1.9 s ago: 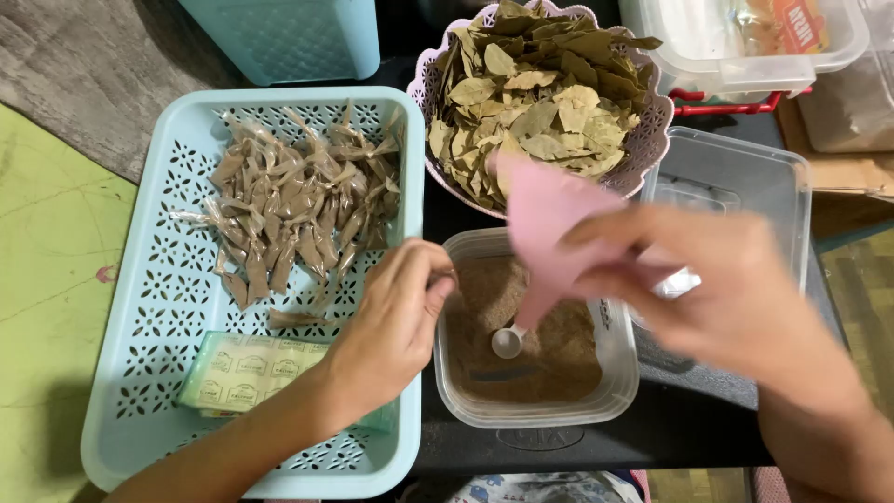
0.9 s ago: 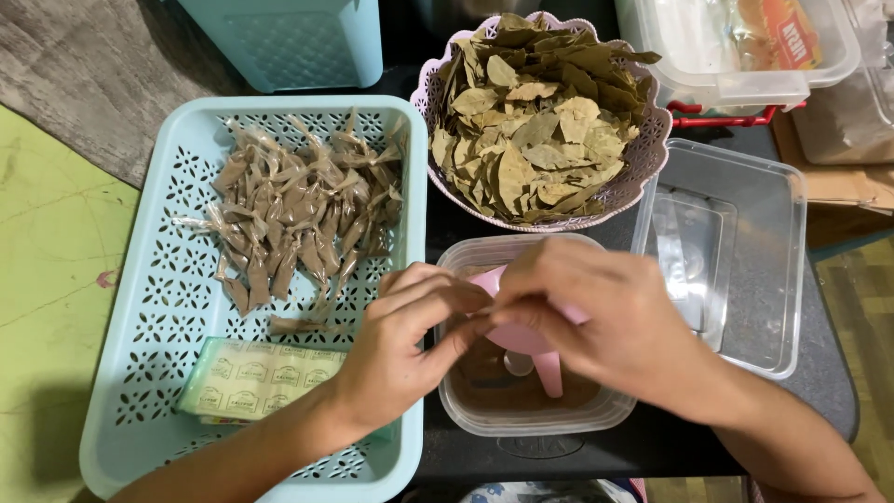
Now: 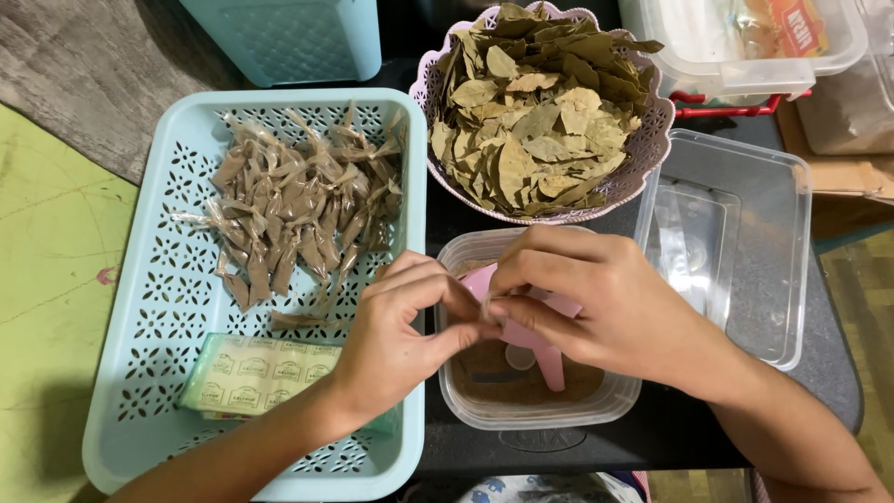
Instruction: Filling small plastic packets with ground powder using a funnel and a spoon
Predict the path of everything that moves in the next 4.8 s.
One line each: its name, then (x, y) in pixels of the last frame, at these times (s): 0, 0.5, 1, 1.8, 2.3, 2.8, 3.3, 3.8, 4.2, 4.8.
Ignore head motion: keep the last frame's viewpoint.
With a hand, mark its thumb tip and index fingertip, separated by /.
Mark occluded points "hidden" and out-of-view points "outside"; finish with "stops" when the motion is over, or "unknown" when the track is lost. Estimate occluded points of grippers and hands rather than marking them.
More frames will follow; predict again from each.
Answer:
small plastic packet of brown powder: (483, 313) (507, 291) (504, 282) (470, 294) (483, 288) (501, 282) (458, 307) (484, 309) (484, 297) (478, 319)
left hand: (498, 334)/(473, 325) (485, 322)/(484, 289) (492, 329)/(483, 268) (490, 321)/(490, 280) (468, 299)/(469, 284) (477, 319)/(488, 327) (477, 321)/(482, 288) (479, 318)/(486, 330) (480, 317)/(486, 297) (492, 343)/(457, 335)
right hand: (489, 306)/(497, 296) (529, 256)/(525, 268) (541, 257)/(542, 255) (502, 304)/(492, 310) (516, 279)/(518, 274) (491, 314)/(453, 287) (491, 313)/(473, 289) (510, 302)/(509, 289) (519, 268)/(505, 267) (496, 294)/(499, 287)

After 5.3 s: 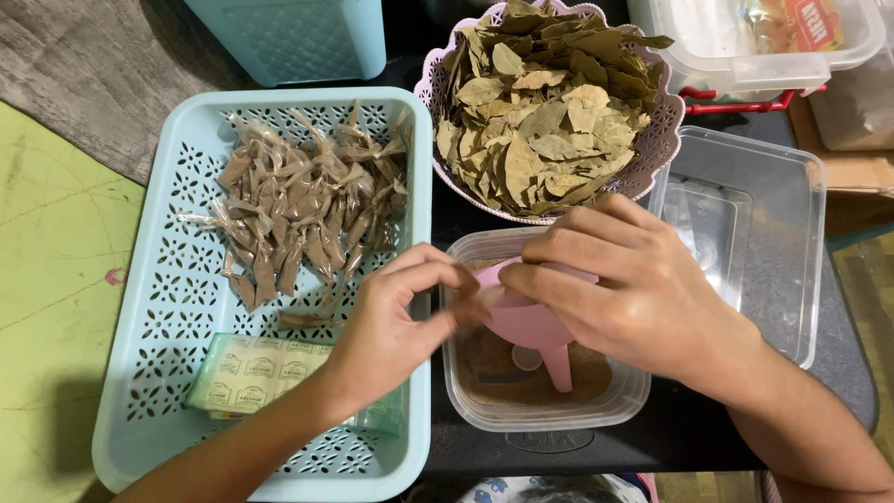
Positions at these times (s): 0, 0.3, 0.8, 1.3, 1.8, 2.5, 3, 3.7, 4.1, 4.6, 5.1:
small plastic packet of brown powder: (489, 298) (482, 293) (491, 303) (485, 334) (472, 287) (475, 264) (470, 259) (484, 315) (492, 330) stops
left hand: (479, 317)/(480, 299) (499, 336)/(488, 250) (481, 313)/(487, 326) (481, 333)/(487, 316) (445, 274)/(453, 254) (449, 276)/(454, 251) (461, 278)/(465, 260) (479, 300)/(475, 284) (485, 321)/(485, 297) (491, 328)/(492, 307) (487, 329)/(490, 302)
right hand: (504, 283)/(508, 274) (505, 284)/(505, 284) (524, 283)/(519, 282) (504, 281)/(508, 268) (483, 308)/(494, 322) (488, 299)/(479, 289) (476, 287)/(475, 269) (489, 285)/(471, 263) (497, 309)/(486, 278) (497, 304)/(487, 292) (488, 308)/(485, 292)

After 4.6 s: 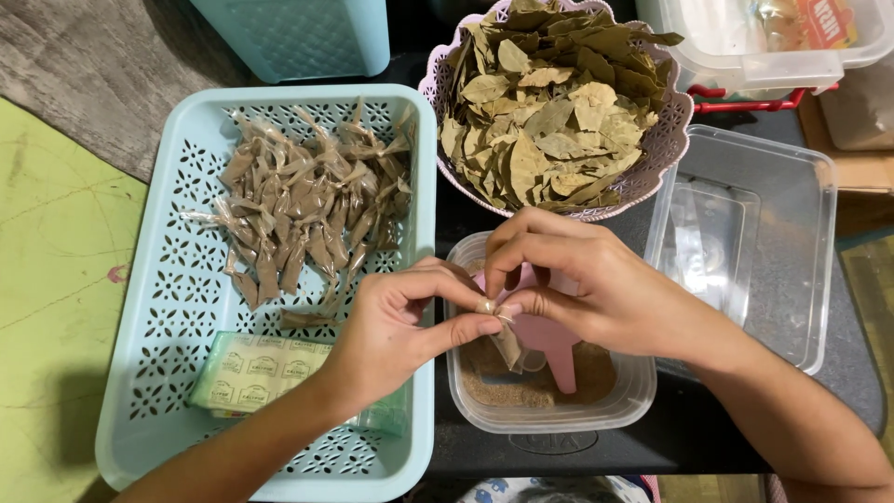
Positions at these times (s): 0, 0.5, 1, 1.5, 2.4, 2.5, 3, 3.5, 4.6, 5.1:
small plastic packet of brown powder: (503, 337) (499, 336) (495, 324) (488, 336) (489, 332) (494, 332) (494, 340) (498, 302) (468, 262) hidden
left hand: (495, 330)/(496, 308) (492, 330)/(495, 304) (488, 318)/(488, 292) (476, 310)/(472, 300) (481, 317)/(481, 307) (491, 323)/(488, 310) (487, 323)/(486, 307) (492, 324)/(525, 298) (477, 293)/(489, 270) (381, 215)/(352, 158)
right hand: (502, 306)/(492, 294) (493, 309)/(489, 294) (500, 292)/(497, 281) (495, 299)/(491, 282) (491, 311)/(486, 289) (504, 299)/(500, 297) (496, 307)/(496, 290) (529, 296)/(520, 289) (556, 238)/(550, 227) (541, 257)/(540, 229)

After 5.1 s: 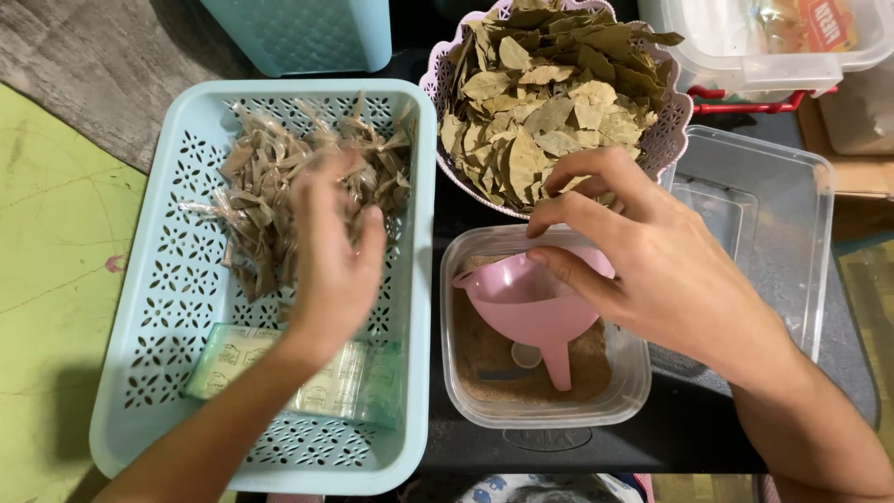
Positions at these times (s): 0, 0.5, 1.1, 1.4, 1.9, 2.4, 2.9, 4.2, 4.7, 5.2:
empty clear plastic packet: hidden hidden hidden hidden hidden (691, 254) (540, 315) (495, 330) (501, 312) (489, 328)
left hand: (381, 209)/(353, 151) (473, 274)/(477, 229) (489, 304)/(472, 295) (491, 307)/(483, 274) (492, 308)/(486, 275) (493, 310)/(491, 275) (517, 360)/(508, 294) (473, 332)/(502, 328) (489, 316)/(495, 322) (491, 338)/(508, 332)
right hand: (540, 253)/(539, 225) (537, 273)/(547, 247) (625, 249)/(592, 256) (705, 217)/(697, 206) (670, 235)/(714, 219) (697, 229)/(702, 224) (548, 336)/(534, 263) (512, 308)/(527, 324) (519, 287)/(518, 285) (493, 331)/(528, 314)

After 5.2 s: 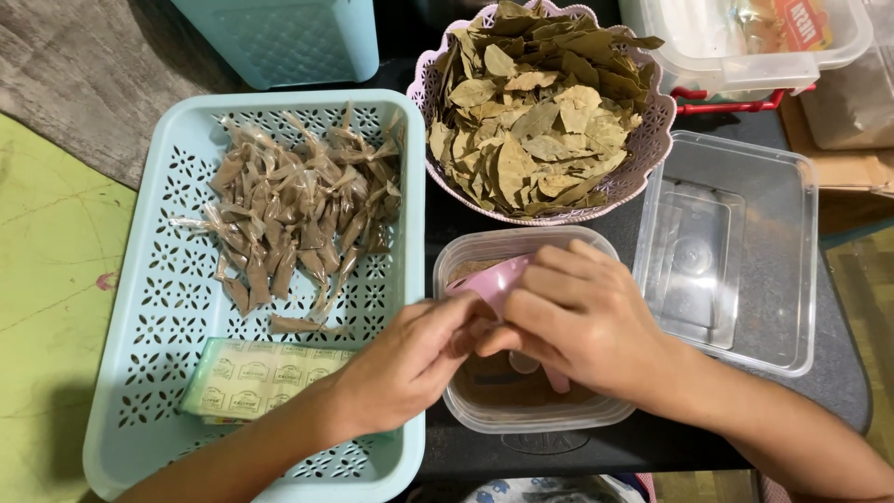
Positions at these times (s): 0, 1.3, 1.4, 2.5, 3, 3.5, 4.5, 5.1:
empty clear plastic packet: (478, 333) (489, 323) (487, 324) (491, 325) (487, 325) (488, 325) (494, 319) (481, 323)
left hand: (480, 343)/(497, 336) (471, 334)/(458, 350) (469, 336)/(461, 351) (475, 333)/(485, 337) (471, 328)/(483, 333) (473, 327)/(483, 331) (482, 323)/(485, 334) (478, 317)/(483, 327)
right hand: (481, 336)/(515, 318) (526, 289)/(514, 308) (513, 302)/(516, 312) (516, 291)/(508, 302) (514, 291)/(516, 302) (504, 302)/(513, 300) (516, 300)/(513, 297) (521, 284)/(504, 300)

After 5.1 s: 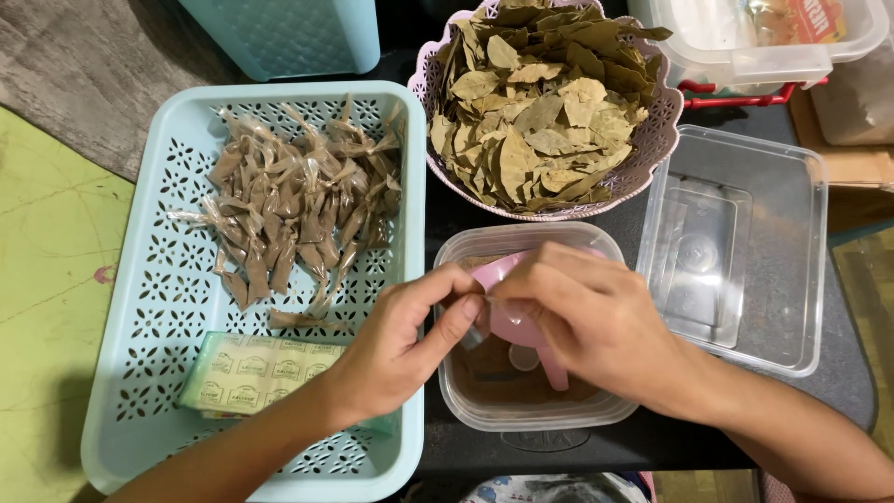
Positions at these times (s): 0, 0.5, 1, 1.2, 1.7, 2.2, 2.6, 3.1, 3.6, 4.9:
empty clear plastic packet: (482, 320) (483, 331) (488, 313) (487, 325) (488, 320) (500, 335) (491, 318) (494, 361) (493, 340) (493, 327)
left hand: (480, 314)/(485, 324) (491, 320)/(496, 329) (482, 310)/(484, 323) (488, 319)/(485, 328) (486, 317)/(489, 320) (498, 339)/(504, 330) (492, 327)/(494, 319) (508, 357)/(481, 349) (497, 337)/(493, 326) (504, 341)/(499, 324)
right hand: (524, 280)/(506, 297) (501, 300)/(504, 299) (503, 310)/(492, 283) (498, 310)/(509, 307) (505, 303)/(513, 300) (531, 282)/(517, 294) (511, 309)/(511, 267) (494, 347)/(529, 344) (515, 313)/(528, 274) (512, 329)/(507, 309)

